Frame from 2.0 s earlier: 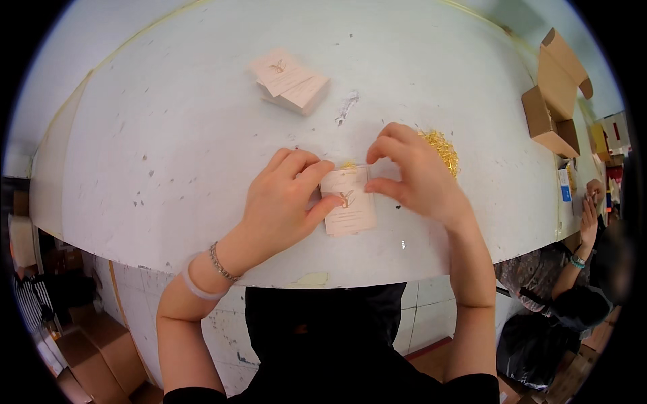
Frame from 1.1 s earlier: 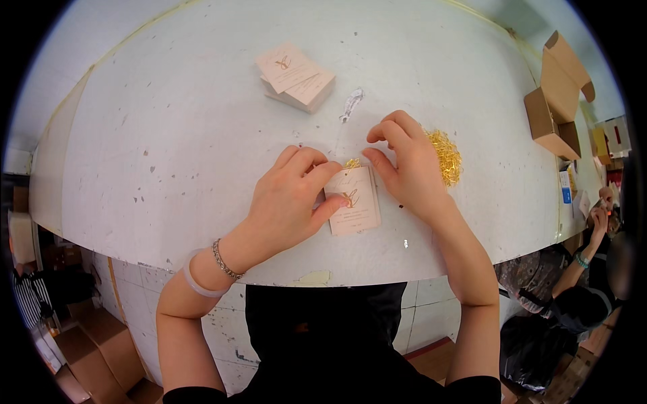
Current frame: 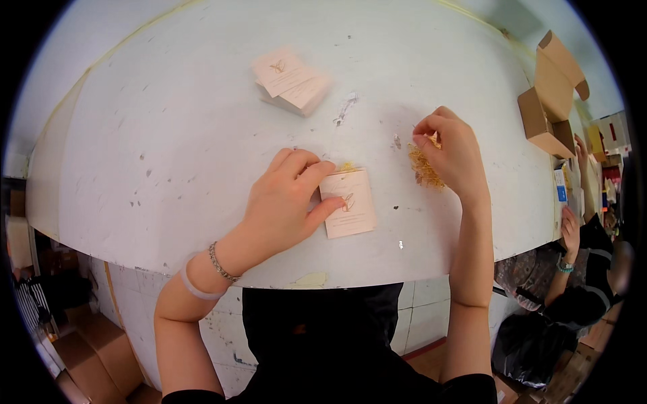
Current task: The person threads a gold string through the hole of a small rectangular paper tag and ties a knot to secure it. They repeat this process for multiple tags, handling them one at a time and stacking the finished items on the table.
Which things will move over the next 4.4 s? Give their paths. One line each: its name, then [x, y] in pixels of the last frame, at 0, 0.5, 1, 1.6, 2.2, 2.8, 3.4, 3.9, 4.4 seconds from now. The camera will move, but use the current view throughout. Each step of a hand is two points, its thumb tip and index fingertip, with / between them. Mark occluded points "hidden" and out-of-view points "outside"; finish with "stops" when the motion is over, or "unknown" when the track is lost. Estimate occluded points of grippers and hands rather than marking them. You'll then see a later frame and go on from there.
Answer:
small gold pin fastener: hidden hidden [420, 140] [349, 175] [346, 174] [346, 173] [343, 172] stops
left hand: [334, 202]/[330, 173] [323, 190]/[320, 164] [317, 179]/[316, 158] [339, 185]/[339, 182] [333, 183]/[337, 179] [333, 180]/[336, 172] [331, 179]/[334, 173] [329, 177]/[332, 173] [336, 184]/[331, 171]
right hand: [420, 140]/[422, 136] [413, 148]/[418, 147] [430, 137]/[426, 137] [352, 175]/[353, 180] [350, 172]/[352, 182] [351, 171]/[354, 178] [347, 171]/[350, 179] [348, 169]/[349, 179] [347, 166]/[346, 171]

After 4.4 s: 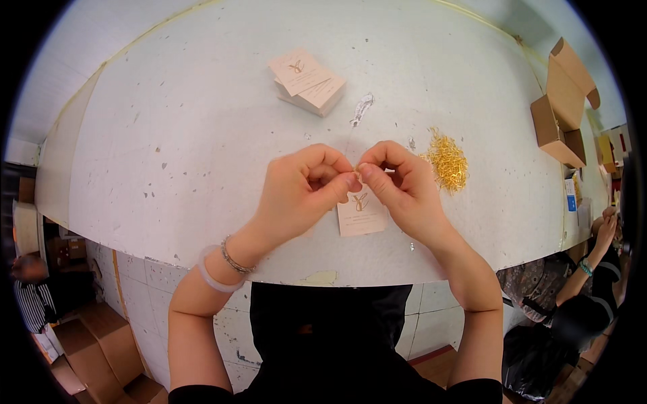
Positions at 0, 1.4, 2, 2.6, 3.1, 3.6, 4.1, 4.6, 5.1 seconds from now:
pale pink paper tag with gold logo: [299, 71] [293, 184] [324, 192] [367, 204] [350, 187] [366, 207] stops
small gold pin fastener: [357, 172] [356, 183] [367, 179] [381, 173] [379, 169] [365, 166] stops
left hand: [352, 183]/[347, 170] [291, 183]/[273, 150] [343, 192]/[358, 178] [362, 187]/[369, 183] [359, 182]/[361, 168] [350, 180]/[352, 174] [344, 185]/[343, 173] stops
right hand: [364, 166]/[362, 170] [361, 181]/[362, 186] [378, 172]/[376, 180] [392, 168]/[391, 174] [391, 166]/[394, 167] [374, 163]/[375, 160] [368, 159]/[369, 159] [374, 152]/[374, 152] [432, 158]/[433, 151]

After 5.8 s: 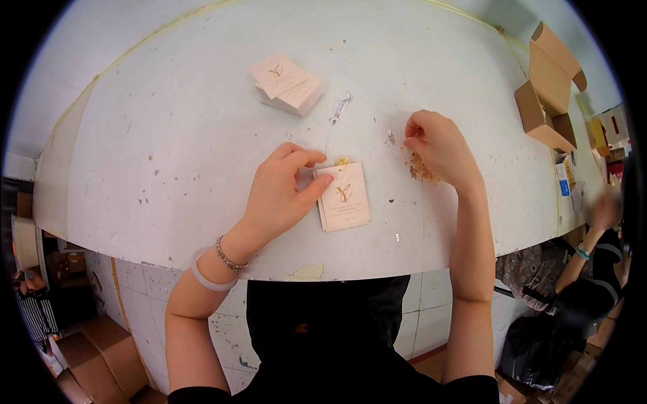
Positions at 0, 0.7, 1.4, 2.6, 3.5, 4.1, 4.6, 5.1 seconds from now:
small gold pin fastener: hidden [353, 161] [347, 156] [349, 164] [348, 162] [347, 162] [343, 160] [339, 164]
left hand: [325, 177]/[322, 162] [345, 167]/[346, 159] [341, 160]/[340, 159] [333, 167]/[339, 161] [331, 157]/[334, 158] [330, 160]/[332, 157] [327, 158]/[328, 147] [333, 167]/[327, 161]
right hand: [411, 140]/[414, 139] [354, 154]/[352, 148] [358, 153]/[350, 148] [354, 161]/[359, 166] [355, 162]/[360, 164] [354, 167]/[360, 165] [369, 152]/[357, 141] [347, 159]/[346, 164]

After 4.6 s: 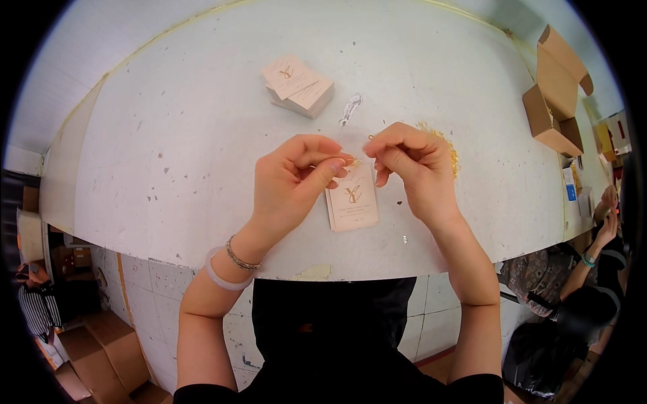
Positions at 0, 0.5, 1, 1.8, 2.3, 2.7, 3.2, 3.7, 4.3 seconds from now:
pale pink paper tag with gold logo: [288, 76] [288, 76] [288, 76] [288, 76] [288, 76] [288, 76] [288, 76] [288, 78] [360, 99]
small gold pin fastener: [351, 162] [348, 166] [350, 164] [352, 168] [352, 168] [353, 168] [353, 166] [373, 150] [394, 117]
left hand: [335, 160]/[337, 149] [341, 169]/[335, 163] [338, 172]/[339, 166] [335, 172]/[342, 163] [336, 170]/[342, 163] [338, 167]/[340, 165] [337, 167]/[340, 163] [274, 80]/[254, 65] [340, 97]/[324, 82]
right hand: [376, 154]/[365, 144] [355, 161]/[354, 166] [358, 158]/[356, 168] [357, 167]/[353, 171] [357, 167]/[352, 171] [358, 168]/[353, 171] [362, 161]/[356, 168] [377, 145]/[379, 150] [399, 122]/[393, 122]

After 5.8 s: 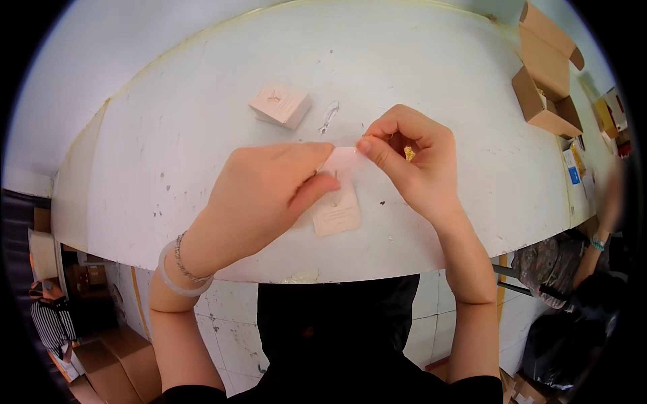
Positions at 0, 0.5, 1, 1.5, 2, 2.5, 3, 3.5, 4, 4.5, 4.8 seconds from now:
pale pink paper tag with gold logo: [341, 170] [332, 212] [333, 219] [331, 221] [330, 204] [341, 201] stops
pale pink paper tag with gold logo: hidden [312, 250] [304, 254] [304, 257] [305, 234] [306, 229] [292, 234] [284, 219] [307, 201] [332, 170] [336, 167]
small gold pin fastener: [360, 141] [332, 175] [346, 194] [344, 203] [328, 174] [328, 172] [329, 168] [333, 168] [333, 168] hidden hidden
left hand: [324, 180]/[331, 154] [326, 208]/[318, 186] [331, 226]/[335, 205] [329, 231]/[330, 209] [321, 199]/[315, 179] [316, 193]/[312, 175] [302, 199]/[303, 179] [291, 189]/[295, 174] [296, 173]/[302, 162] [316, 169]/[301, 123] [323, 166]/[303, 123]
right hand: [364, 142]/[369, 144] [337, 168]/[345, 169] [343, 182]/[356, 197] [345, 204]/[355, 205] [336, 169]/[347, 168] [333, 168]/[344, 169] [331, 165]/[342, 168] [351, 146]/[347, 146] [342, 151]/[344, 150] [346, 160]/[355, 166] [347, 156]/[355, 163]

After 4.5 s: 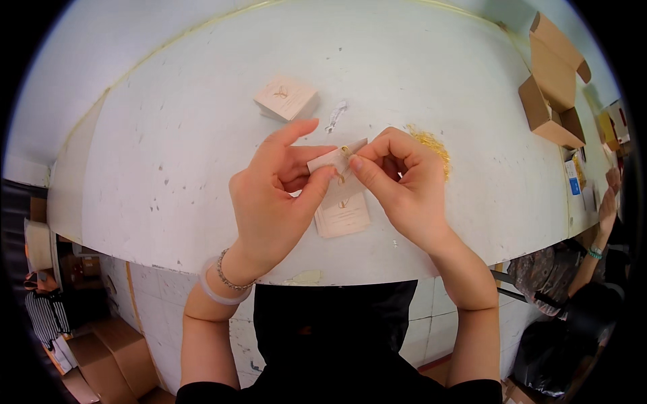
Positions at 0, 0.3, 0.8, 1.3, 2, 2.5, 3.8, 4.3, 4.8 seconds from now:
pale pink paper tag with gold logo: [340, 172] [346, 170] [350, 143] [343, 146] [333, 176] [341, 205] stops
small gold pin fastener: [346, 151] [349, 147] [353, 153] [350, 147] [357, 162] [338, 172] stops
left hand: [324, 170]/[311, 121] [332, 167]/[313, 122] [336, 159]/[340, 150] [342, 163]/[342, 161] [339, 180]/[340, 171] [326, 187]/[326, 179] [321, 178]/[322, 169] [311, 174]/[313, 166] [309, 162]/[309, 155]
right hand: [355, 163]/[364, 169] [356, 158]/[364, 165] [358, 155]/[349, 161] [357, 153]/[351, 158] [360, 155]/[364, 155] [341, 162]/[348, 165] [381, 136]/[383, 131] [417, 154]/[420, 149] [422, 135]/[425, 137]

